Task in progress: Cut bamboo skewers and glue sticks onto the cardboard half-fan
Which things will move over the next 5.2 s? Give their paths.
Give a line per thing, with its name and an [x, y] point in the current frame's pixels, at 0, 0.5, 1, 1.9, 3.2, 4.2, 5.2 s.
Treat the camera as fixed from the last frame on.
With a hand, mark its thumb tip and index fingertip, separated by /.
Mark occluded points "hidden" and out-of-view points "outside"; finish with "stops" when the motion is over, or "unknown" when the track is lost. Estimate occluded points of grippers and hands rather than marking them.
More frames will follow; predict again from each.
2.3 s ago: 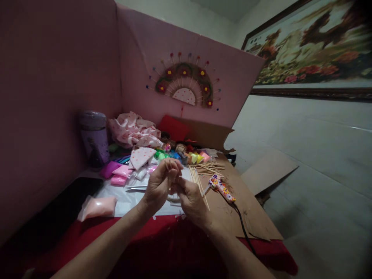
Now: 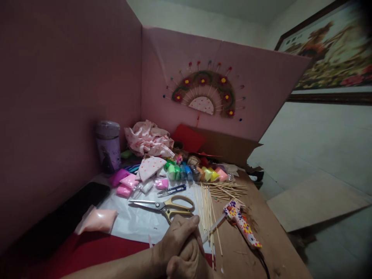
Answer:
left hand: [199, 215]/[207, 255] [201, 216]/[211, 254] [179, 196]/[189, 238] [182, 194]/[180, 205] [179, 196]/[181, 196] unknown

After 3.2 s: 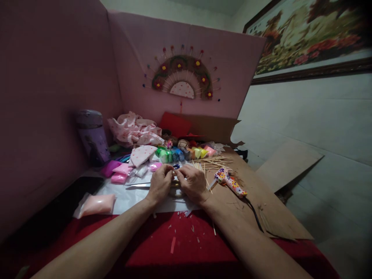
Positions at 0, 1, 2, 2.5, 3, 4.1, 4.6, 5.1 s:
pink dotted fabric-covered cardboard half-circle: [142, 155] [142, 155] [142, 155] [142, 155] [142, 155] [142, 155] [145, 150] [144, 147]
right hand: [176, 171]/[176, 176] [179, 168]/[179, 178] [179, 168]/[180, 174] [175, 172]/[175, 177] [176, 172]/[176, 179] [184, 166]/[180, 174] [180, 168]/[178, 176] [180, 168]/[180, 177]

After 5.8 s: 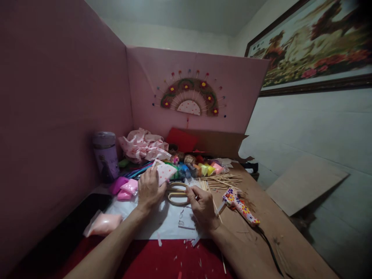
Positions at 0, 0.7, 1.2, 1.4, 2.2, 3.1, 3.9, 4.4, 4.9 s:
pink dotted fabric-covered cardboard half-circle: [163, 171] [177, 180] [187, 186] [190, 180] [202, 171] [213, 168] [187, 179] [189, 180] [189, 183]
left hand: [164, 181]/[159, 167] [175, 177]/[182, 176] [172, 178]/[192, 184] [169, 175]/[191, 187] [195, 220]/[195, 222] [176, 188]/[178, 186] [178, 182]/[178, 193] [178, 184]/[175, 192] [178, 183]/[180, 193]
right hand: [187, 189]/[188, 199] [194, 183]/[191, 182] [196, 180]/[196, 189] [200, 178]/[200, 186] [207, 175]/[208, 181] [209, 175]/[212, 175] [192, 185]/[192, 185] [191, 186]/[191, 186] [193, 187]/[194, 193]

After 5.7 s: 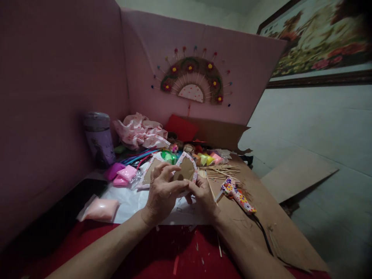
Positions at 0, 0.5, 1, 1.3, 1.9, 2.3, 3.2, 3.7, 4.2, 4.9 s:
pink dotted fabric-covered cardboard half-circle: [185, 170] [185, 171] [182, 173] [183, 174] [179, 193] [180, 191] [177, 192] [186, 180] [200, 168] [192, 178]
left hand: [183, 182]/[188, 184] [175, 176]/[178, 181] [170, 167]/[165, 173] [180, 177]/[177, 178] [173, 168]/[174, 175] [175, 171]/[178, 170] [172, 169]/[176, 170] [181, 173]/[177, 184] [184, 177]/[179, 187] [183, 180]/[186, 176]
right hand: [184, 179]/[186, 186] [184, 178]/[184, 182] [190, 174]/[185, 178] [190, 174]/[189, 183] [182, 185]/[184, 192] [183, 184]/[179, 185] [181, 187]/[184, 197] [192, 174]/[187, 177] [210, 167]/[206, 174] [198, 173]/[197, 167]

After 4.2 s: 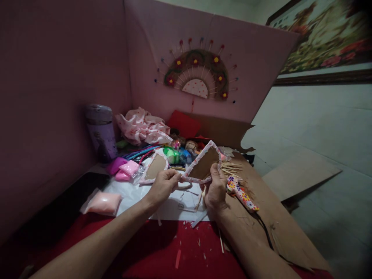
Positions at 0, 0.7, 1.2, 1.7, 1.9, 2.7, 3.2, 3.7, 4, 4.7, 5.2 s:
pink dotted fabric-covered cardboard half-circle: [203, 164] [195, 175] [187, 178] [183, 181] [184, 182] [185, 184] [185, 184] [184, 183] [188, 178] [192, 181] [188, 173]
left hand: [187, 173]/[182, 183] [186, 176]/[189, 172] [184, 171]/[185, 173] [178, 166]/[174, 169] [170, 164]/[169, 173] [173, 160]/[173, 161] [172, 160]/[175, 165] [172, 161]/[176, 164] [180, 166]/[182, 169] [182, 173]/[188, 174] [175, 165]/[176, 160]
right hand: [213, 164]/[208, 171] [201, 170]/[200, 163] [201, 171]/[197, 161] [187, 178]/[188, 180] [187, 178]/[187, 181] [190, 175]/[187, 177] [190, 174]/[186, 177] [190, 174]/[187, 177] [195, 170]/[192, 172] [202, 165]/[195, 166] [200, 168]/[200, 163]

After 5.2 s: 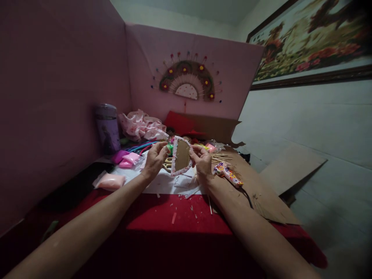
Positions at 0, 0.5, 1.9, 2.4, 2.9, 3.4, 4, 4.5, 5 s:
pink dotted fabric-covered cardboard half-circle: [181, 156] [181, 156] [180, 147] [183, 146] [184, 146] [166, 146] [162, 147] [165, 148] [167, 148]
left hand: [169, 148]/[170, 145] [177, 153]/[175, 160] [170, 150]/[166, 157] [171, 149]/[165, 155] [174, 151]/[170, 155] [172, 150]/[169, 155] [167, 147]/[164, 154] [169, 149]/[167, 155] [168, 150]/[166, 156]
right hand: [189, 149]/[191, 148] [192, 148]/[191, 149] [186, 153]/[188, 159] [189, 151]/[190, 158] [188, 151]/[190, 158] [198, 144]/[193, 151] [202, 141]/[199, 146] [224, 162]/[226, 163] [224, 171]/[222, 169]

